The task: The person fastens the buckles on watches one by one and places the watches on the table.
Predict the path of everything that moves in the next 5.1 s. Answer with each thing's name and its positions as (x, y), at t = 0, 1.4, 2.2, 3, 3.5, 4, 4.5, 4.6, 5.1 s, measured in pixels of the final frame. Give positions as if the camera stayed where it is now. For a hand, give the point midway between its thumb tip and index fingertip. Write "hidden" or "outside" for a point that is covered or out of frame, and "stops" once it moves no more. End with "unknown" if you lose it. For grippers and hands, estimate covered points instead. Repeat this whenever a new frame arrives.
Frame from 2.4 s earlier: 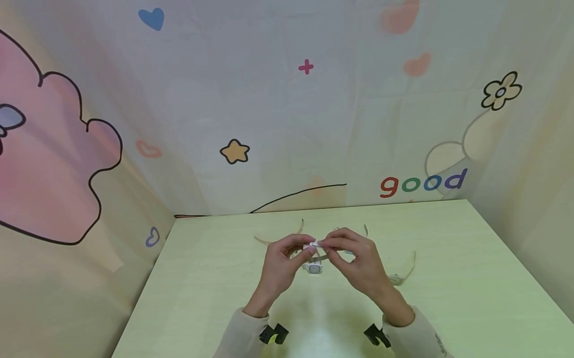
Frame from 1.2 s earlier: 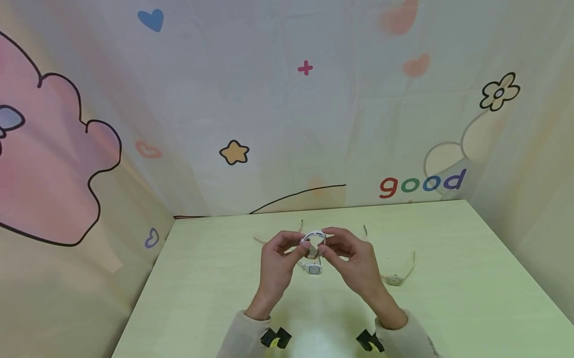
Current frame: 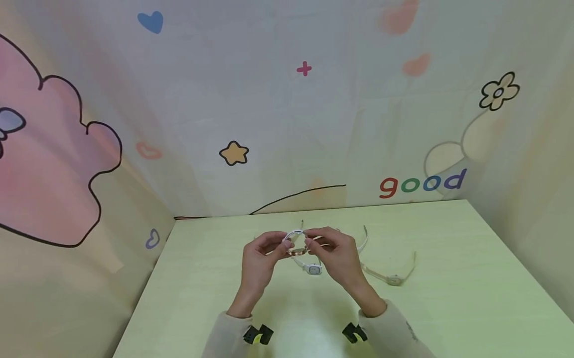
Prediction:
white-strap watch with rose-gold case: (296, 243) (264, 254) (260, 262) (260, 272) stops
left hand: (293, 236) (262, 246) (259, 255) (259, 262) (257, 254) (269, 251) (288, 248) (290, 248) (296, 251)
right hand: (307, 234) (276, 243) (271, 253) (272, 259) (275, 256) (294, 247) (315, 243) (317, 243) (321, 247)

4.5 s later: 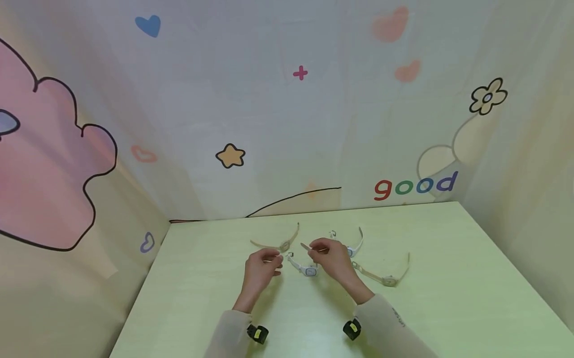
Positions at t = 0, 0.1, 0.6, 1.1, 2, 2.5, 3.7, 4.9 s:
white-strap watch with square silver case: (309, 270) (309, 270) (309, 270) (309, 270) (312, 267) (310, 268) (306, 265) (309, 257)
left hand: (285, 250) (286, 250) (292, 254) (295, 256) (297, 258) (300, 257) (300, 251) (301, 234)
right hand: (311, 244) (314, 245) (318, 248) (318, 252) (317, 255) (315, 255) (312, 251) (321, 233)

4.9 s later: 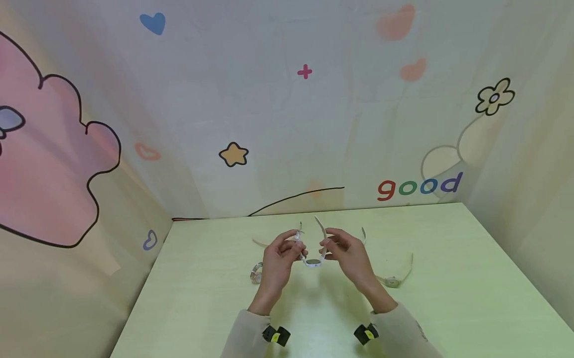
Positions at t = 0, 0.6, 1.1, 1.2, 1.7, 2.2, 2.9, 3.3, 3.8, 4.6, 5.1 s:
left hand: (304, 234) (305, 232) (308, 232) (308, 231) (305, 229) (308, 232) (314, 234) stops
right hand: (324, 233) (329, 230) (330, 233) (330, 235) (328, 240) (326, 241) (323, 241) (323, 238) (323, 242) stops

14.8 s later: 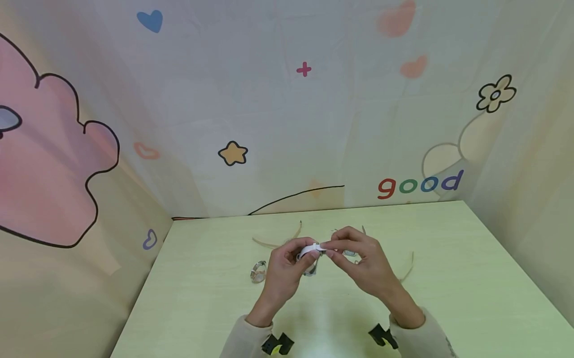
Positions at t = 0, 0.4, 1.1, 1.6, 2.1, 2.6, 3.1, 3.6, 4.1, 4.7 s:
right hand: (326, 246) (324, 240) (324, 243) (324, 242) (322, 245) (321, 248) (329, 242) (335, 238) (326, 244) (324, 249)

